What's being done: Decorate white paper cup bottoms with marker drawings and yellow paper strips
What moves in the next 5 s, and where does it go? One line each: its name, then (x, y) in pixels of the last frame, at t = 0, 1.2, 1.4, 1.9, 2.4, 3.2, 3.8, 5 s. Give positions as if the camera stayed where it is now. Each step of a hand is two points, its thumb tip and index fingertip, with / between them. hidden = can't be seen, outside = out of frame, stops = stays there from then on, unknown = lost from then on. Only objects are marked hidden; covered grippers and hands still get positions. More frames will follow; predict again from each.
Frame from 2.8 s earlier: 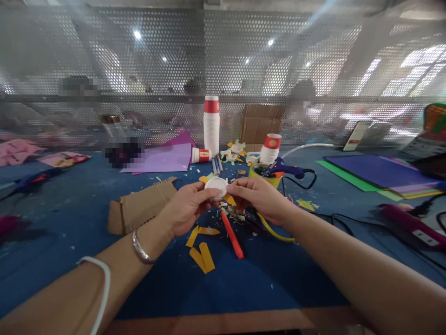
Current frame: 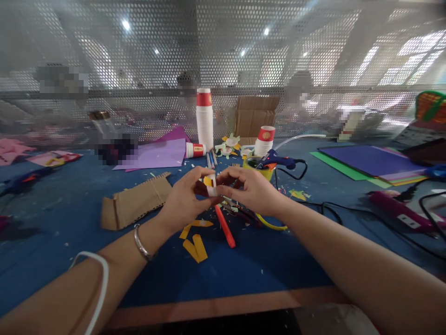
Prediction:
white paper cup bottom with yellow strips: (211, 185) (195, 173) (193, 172) (197, 175) (203, 177) (193, 168) (192, 167) (234, 241)
red-orange marker: (224, 225) (224, 225) (224, 225) (224, 225) (224, 225) (224, 225) (218, 235) (259, 193)
left hand: (221, 199)/(217, 178) (208, 173)/(201, 172) (207, 172)/(200, 172) (210, 178)/(195, 170) (215, 180)/(202, 168) (204, 171)/(201, 170) (201, 174)/(189, 159) (227, 262)/(237, 222)
right hand: (217, 189)/(217, 189) (242, 186)/(241, 192) (243, 179)/(243, 184) (233, 198)/(241, 206) (229, 222)/(233, 228) (231, 209)/(227, 213) (224, 227)/(221, 229) (250, 200)/(253, 198)

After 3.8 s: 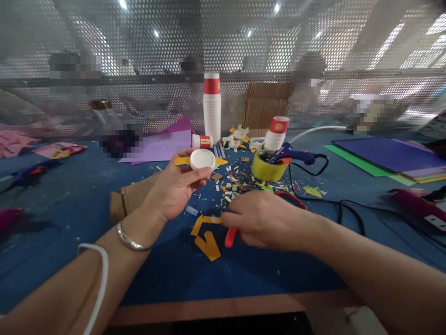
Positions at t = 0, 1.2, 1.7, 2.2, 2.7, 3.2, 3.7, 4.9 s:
white paper cup bottom with yellow strips: (203, 161) (249, 240) (257, 244) stops
red-orange marker: (231, 233) (280, 191) (294, 235) (289, 238) (295, 247) (289, 239) (293, 241) (295, 254)
left hand: (214, 169)/(199, 152) (243, 262)/(252, 220) (267, 272)/(261, 220) (267, 268)/(262, 234) (267, 270)/(262, 235) (266, 271)/(261, 237) (264, 271)/(261, 235) (268, 271)/(261, 237)
right hand: (238, 224)/(235, 226) (269, 198)/(273, 197) (283, 233)/(285, 238) (280, 235)/(280, 240) (285, 241)/(284, 250) (281, 234)/(280, 242) (284, 236)/(283, 244) (284, 244)/(284, 254)

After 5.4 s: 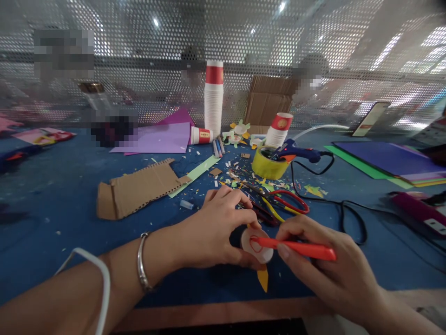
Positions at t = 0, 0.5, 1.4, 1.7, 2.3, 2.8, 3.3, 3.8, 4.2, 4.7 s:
white paper cup bottom with yellow strips: (256, 245) (257, 245) (257, 245) (257, 244) (256, 245) (251, 209) (250, 189) (241, 181) (238, 177) (242, 182)
red-orange marker: (294, 248) (303, 256) (305, 255) (303, 247) (311, 253) (298, 198) (282, 172) (285, 165) (293, 188) (284, 192)
left hand: (267, 273)/(261, 236) (268, 272)/(261, 237) (268, 275)/(262, 237) (266, 274)/(261, 236) (264, 275)/(261, 236) (255, 230)/(253, 196) (256, 212)/(238, 158) (247, 186)/(235, 186) (242, 182)/(232, 181) (248, 189)/(235, 186)
right hand: (284, 242)/(283, 251) (292, 245)/(293, 259) (293, 245)/(293, 257) (289, 239)/(290, 250) (295, 241)/(296, 254) (283, 202)/(276, 193) (264, 176)/(262, 171) (270, 168)/(265, 162) (283, 185)/(271, 182) (276, 189)/(266, 187)

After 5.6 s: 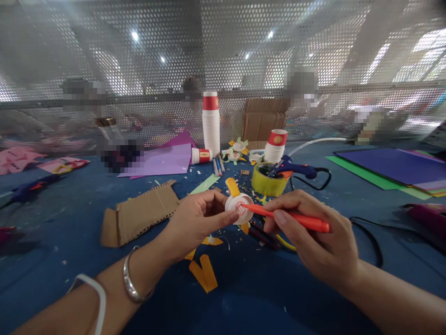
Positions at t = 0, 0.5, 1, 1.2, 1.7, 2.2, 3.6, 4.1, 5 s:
red-orange marker: (285, 217) (281, 219) (286, 218) (286, 220) (281, 222) (287, 218) (286, 226) (292, 221) (293, 223)
right hand: (275, 211)/(266, 212) (272, 215)/(262, 215) (276, 212)/(267, 215) (276, 215)/(266, 216) (272, 217)/(263, 220) (278, 211)/(269, 215) (277, 219)/(267, 224) (282, 214)/(273, 217) (281, 219)/(272, 221)

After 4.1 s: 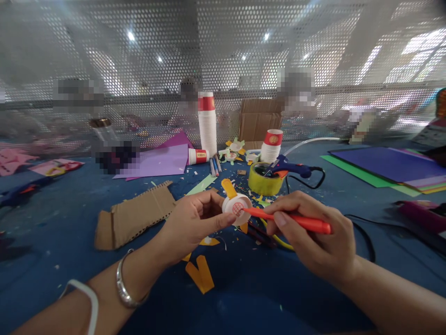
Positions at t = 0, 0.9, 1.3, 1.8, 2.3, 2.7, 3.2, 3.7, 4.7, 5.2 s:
right hand: (276, 213)/(267, 217) (275, 218)/(267, 220) (276, 218)/(267, 221) (272, 221)/(263, 223) (275, 217)/(266, 219) (277, 212)/(268, 215) (277, 218)/(267, 223) (276, 214)/(267, 216) (275, 222)/(265, 224) (273, 219)/(263, 219)

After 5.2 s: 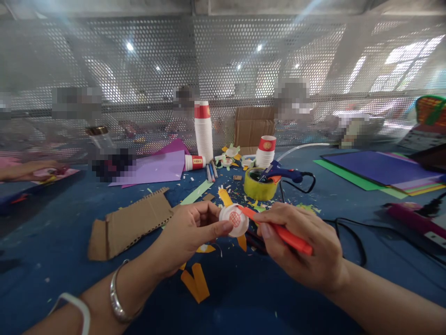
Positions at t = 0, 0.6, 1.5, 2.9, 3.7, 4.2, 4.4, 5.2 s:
white paper cup bottom with yellow strips: (233, 220) (234, 220) (236, 220) (237, 217) (235, 214) (233, 211) stops
red-orange marker: (275, 229) (277, 238) (278, 243) (281, 241) (283, 236) (282, 236) (285, 230) (287, 231)
left hand: (237, 223)/(227, 224) (237, 223)/(227, 224) (237, 223)/(232, 222) (241, 233)/(228, 223) (238, 230)/(226, 221) (235, 226)/(224, 219) (236, 227)/(223, 220) (233, 224)/(221, 217)
right hand: (265, 225)/(255, 226) (267, 229)/(257, 233) (267, 233)/(256, 237) (272, 234)/(256, 236) (273, 229)/(261, 234) (272, 227)/(262, 236) (274, 224)/(266, 229) (275, 222)/(267, 228)

